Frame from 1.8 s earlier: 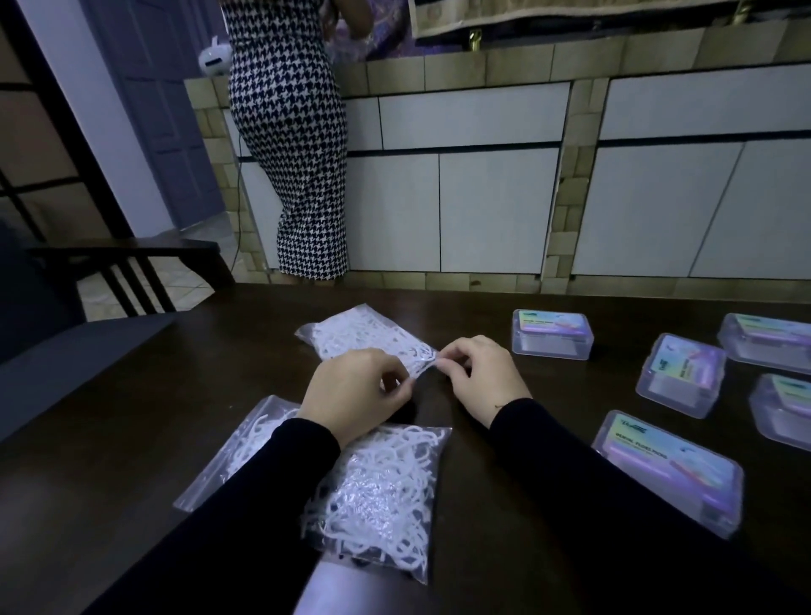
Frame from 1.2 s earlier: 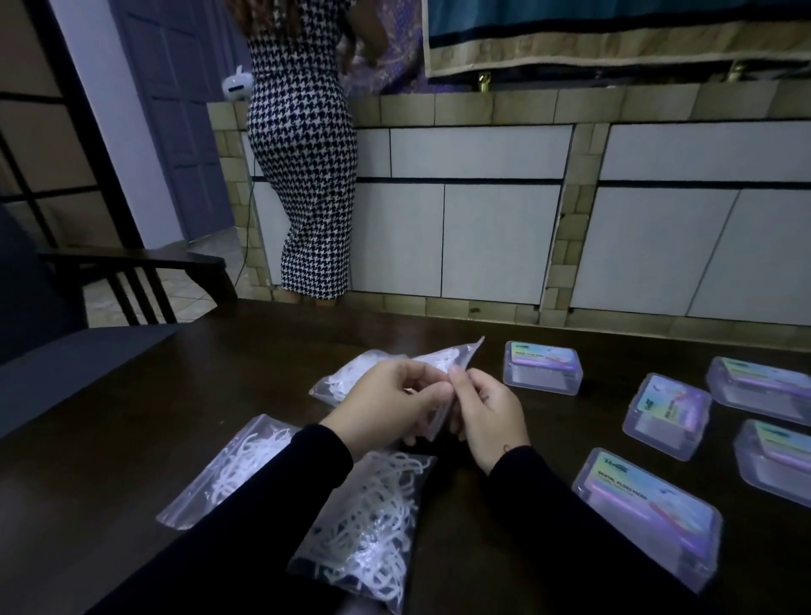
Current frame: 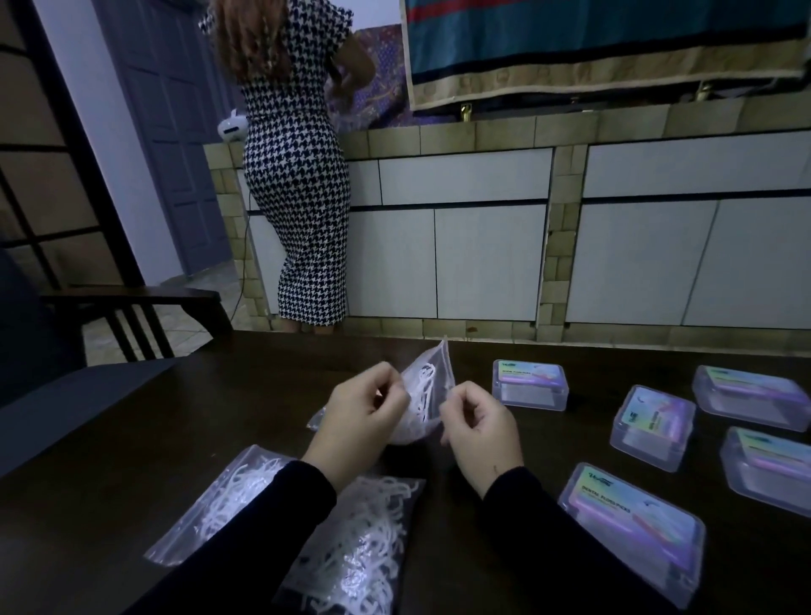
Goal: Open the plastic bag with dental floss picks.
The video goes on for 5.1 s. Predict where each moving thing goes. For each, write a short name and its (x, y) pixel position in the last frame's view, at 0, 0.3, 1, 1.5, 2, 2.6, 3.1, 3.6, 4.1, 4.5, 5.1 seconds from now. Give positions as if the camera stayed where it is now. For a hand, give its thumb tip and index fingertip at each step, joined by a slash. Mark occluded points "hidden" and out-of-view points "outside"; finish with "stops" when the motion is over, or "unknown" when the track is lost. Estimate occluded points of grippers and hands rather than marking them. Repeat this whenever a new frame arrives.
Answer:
clear zip plastic bag: (408, 399) (410, 410) (399, 420) (424, 423) (385, 393) (372, 402) (364, 420) (367, 417) (363, 416) stops
pile of white floss picks: (413, 396) (417, 413) (396, 420) (411, 428) (369, 395) (362, 426) (361, 433) (367, 434) (364, 434) (392, 435) (406, 433)
left hand: (401, 385)/(397, 407) (401, 396)/(396, 417) (345, 400)/(330, 376) (353, 395)/(345, 418) (322, 328)/(316, 337) (309, 314)/(309, 316) (311, 367)/(314, 345) (307, 358)/(309, 338) (314, 352)/(315, 335) (309, 349)/(310, 334) (316, 358)/(316, 347)
right hand: (442, 399)/(443, 418) (449, 397)/(458, 424) (438, 410)/(441, 428) (501, 379)/(491, 392) (459, 405)/(455, 423) (435, 412)/(438, 434) (393, 436)/(393, 407) (409, 430)/(403, 408) (408, 419)/(402, 408) (421, 422)/(422, 402) (416, 421)/(418, 396)

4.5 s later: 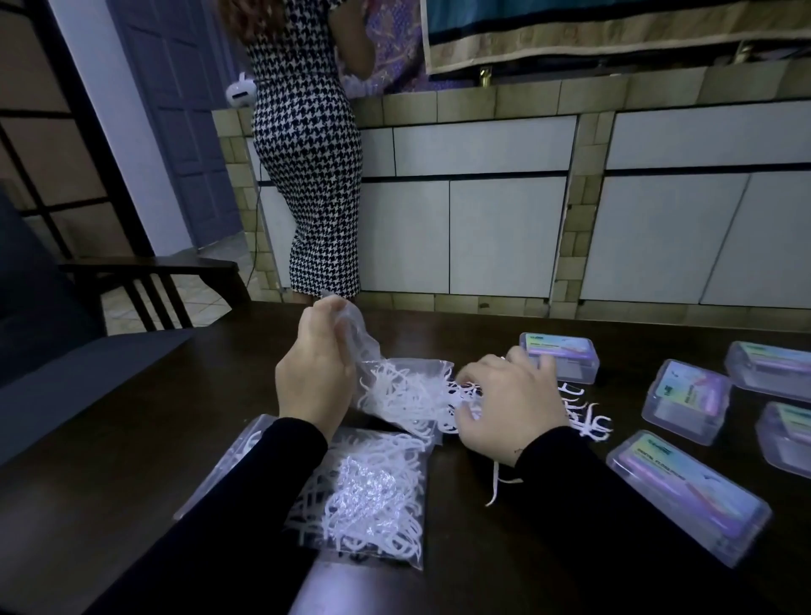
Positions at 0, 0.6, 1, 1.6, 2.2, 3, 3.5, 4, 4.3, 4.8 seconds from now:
clear zip plastic bag: (395, 383) (390, 383) (384, 379) (379, 374) (380, 369) (377, 377) (377, 342) (412, 346) (404, 353) (404, 353)
pile of white floss picks: (441, 401) (448, 400) (546, 409) (550, 413) (552, 411) (556, 414) (553, 424) stops
left hand: (341, 317)/(341, 302) (347, 326)/(348, 316) (345, 324)/(342, 313) (339, 320)/(335, 305) (338, 318)/(333, 309) (317, 349)/(318, 327) (313, 294)/(310, 283) (340, 322)/(336, 338) (343, 318)/(349, 323) (356, 317)/(356, 322)
right hand: (453, 392)/(452, 373) (447, 390)/(447, 367) (428, 393)/(435, 381) (432, 399)/(432, 373) (423, 406)/(403, 391) (418, 395)/(415, 386) (436, 366)/(458, 391) (485, 327)/(468, 321) (460, 344)/(458, 338) (457, 340)/(454, 341)

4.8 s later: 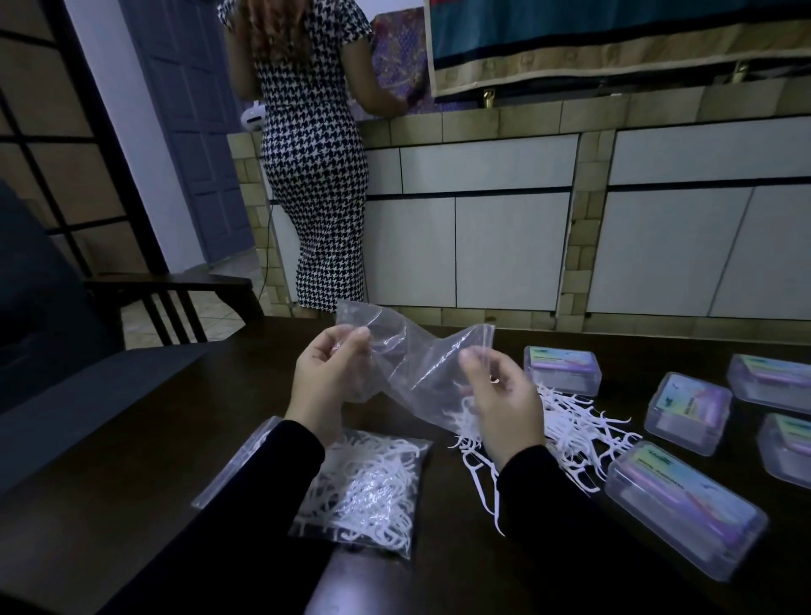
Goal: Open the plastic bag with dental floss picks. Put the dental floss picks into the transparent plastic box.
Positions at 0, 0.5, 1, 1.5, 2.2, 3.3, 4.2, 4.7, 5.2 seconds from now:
clear zip plastic bag: (413, 365) (418, 370) (407, 362) (366, 361) (354, 401) (340, 405) stops
transparent plastic box with label: (563, 370) (563, 370) (563, 370) (563, 370) (563, 370) (566, 368) (574, 383) (579, 382) (561, 381)
left hand: (367, 332)/(368, 336) (328, 325)/(343, 341) (326, 327)/(321, 337) (321, 363)/(308, 336) (351, 408)/(354, 386) (570, 367)/(562, 342) (594, 392)/(553, 366) (596, 390)/(552, 372) (599, 340)/(557, 363)
right hand: (463, 353)/(460, 354) (505, 346)/(498, 335) (486, 353)/(483, 312) (405, 382)/(415, 340) (380, 417)/(380, 390) (577, 389)/(577, 342) (574, 399)/(571, 351) (578, 402)/(574, 352) (576, 404)/(575, 357)

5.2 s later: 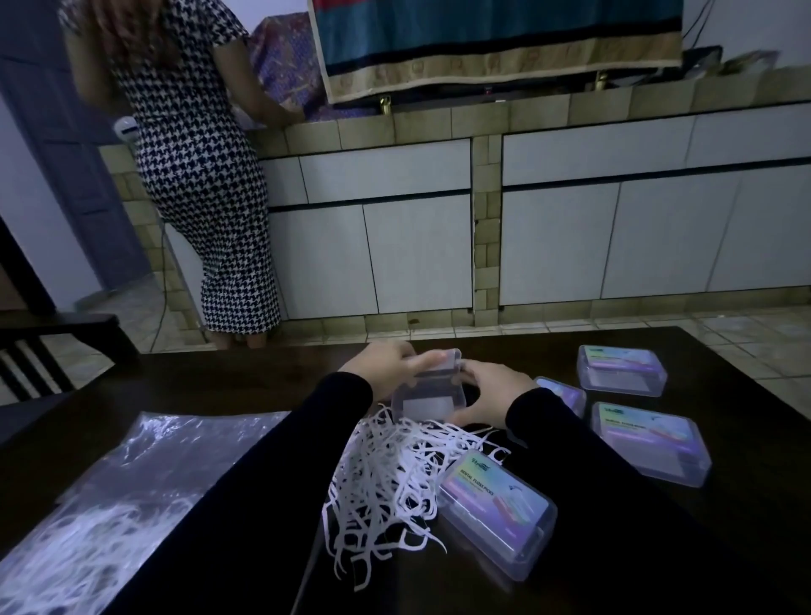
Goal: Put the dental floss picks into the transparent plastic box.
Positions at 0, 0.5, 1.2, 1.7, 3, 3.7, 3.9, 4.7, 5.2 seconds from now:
transparent plastic box with label: (497, 512) (497, 512) (525, 507) (548, 535) (624, 504) stops
small bunch of white floss picks: hidden hidden hidden hidden (447, 449) (433, 410) (420, 393) (408, 391) (404, 404)
white floss pick: hidden hidden hidden hidden (423, 441) (412, 364) (389, 346) (385, 346) (394, 356)
left hand: (450, 351)/(424, 375) (407, 353)/(395, 361) (399, 431)/(398, 416) (454, 457)/(452, 420) (428, 429)/(436, 428) (397, 373)/(400, 369) (376, 362)/(382, 361) (374, 363)/(377, 364) (382, 370)/(387, 370)
right hand: (441, 415)/(443, 366) (433, 412)/(447, 359) (412, 432)/(432, 410) (471, 457)/(480, 419) (465, 452)/(464, 429) (456, 399)/(454, 381) (450, 384)/(452, 376) (437, 388)/(433, 382) (412, 371)/(431, 352)

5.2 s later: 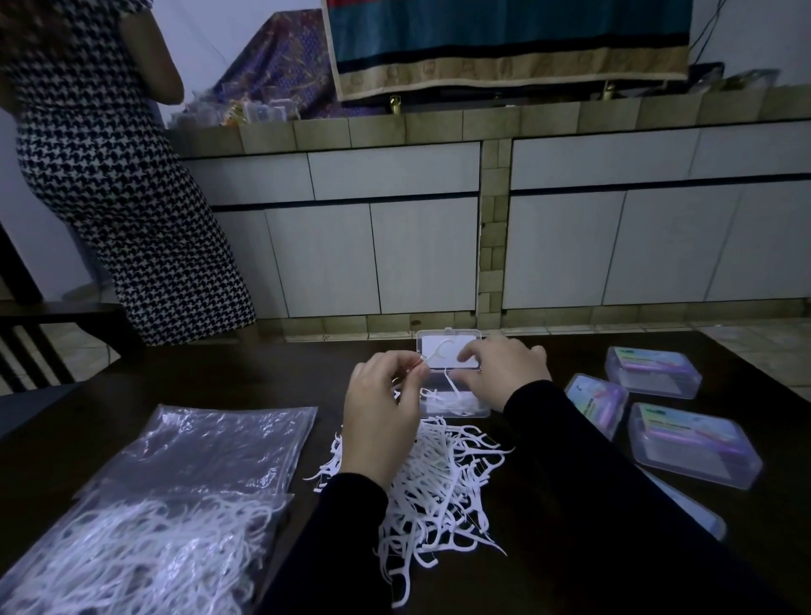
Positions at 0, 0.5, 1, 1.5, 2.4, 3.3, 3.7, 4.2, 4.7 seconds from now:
white floss pick: (436, 351) (454, 375) (459, 395) (461, 408) hidden hidden hidden hidden hidden
small bunch of white floss picks: hidden hidden hidden hidden hidden hidden hidden (461, 419) (471, 402)
few white floss picks: hidden hidden hidden hidden hidden hidden hidden (421, 409) (425, 351)
left hand: (422, 365)/(429, 365) (444, 379)/(448, 376) (450, 376)/(456, 372) (443, 385)/(452, 391) (375, 435)/(344, 429) (390, 481)/(425, 438) (416, 488)/(426, 454) (409, 417)/(406, 417) (410, 357)/(405, 354)
right hand: (444, 368)/(461, 350) (449, 424)/(469, 368) (450, 413)/(468, 372) (460, 413)/(474, 369) (407, 396)/(369, 389) (403, 479)/(454, 454) (442, 468)/(454, 450) (467, 425)/(472, 421) (478, 374)/(481, 367)

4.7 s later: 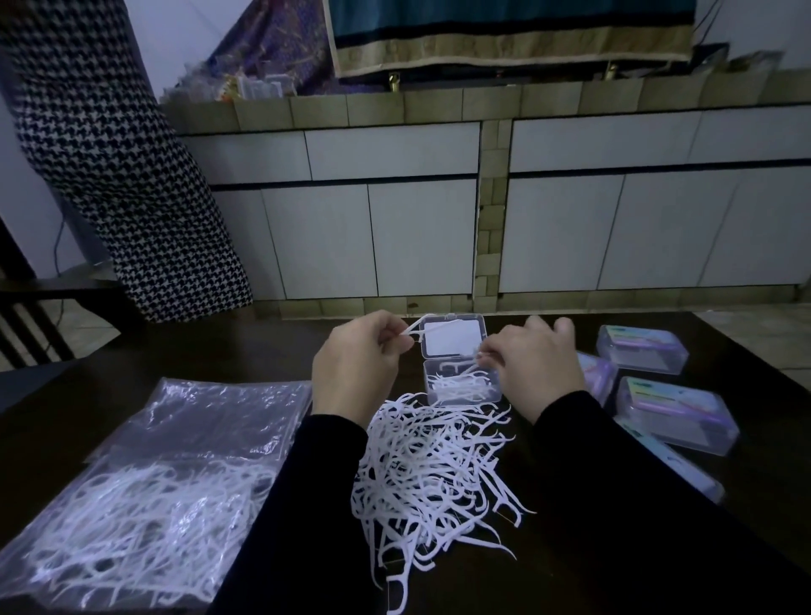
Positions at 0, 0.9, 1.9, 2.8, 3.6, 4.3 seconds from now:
small bunch of white floss picks: (466, 375) (445, 382) hidden hidden hidden hidden
few white floss picks: (423, 325) (419, 335) (451, 385) hidden hidden hidden
small bunch of white floss picks: hidden hidden hidden hidden (462, 444) (478, 382)
few white floss picks: hidden hidden hidden hidden (426, 441) (429, 380)
left hand: (408, 330)/(404, 328) (411, 334)/(409, 334) (446, 357)/(442, 355) (454, 446)/(437, 404) (431, 445)/(436, 427) (414, 385)/(420, 381)
right hand: (474, 348)/(477, 342) (444, 358)/(449, 356) (469, 396)/(476, 355) (503, 409)/(526, 409) (458, 450)/(454, 428) (479, 361)/(474, 361)

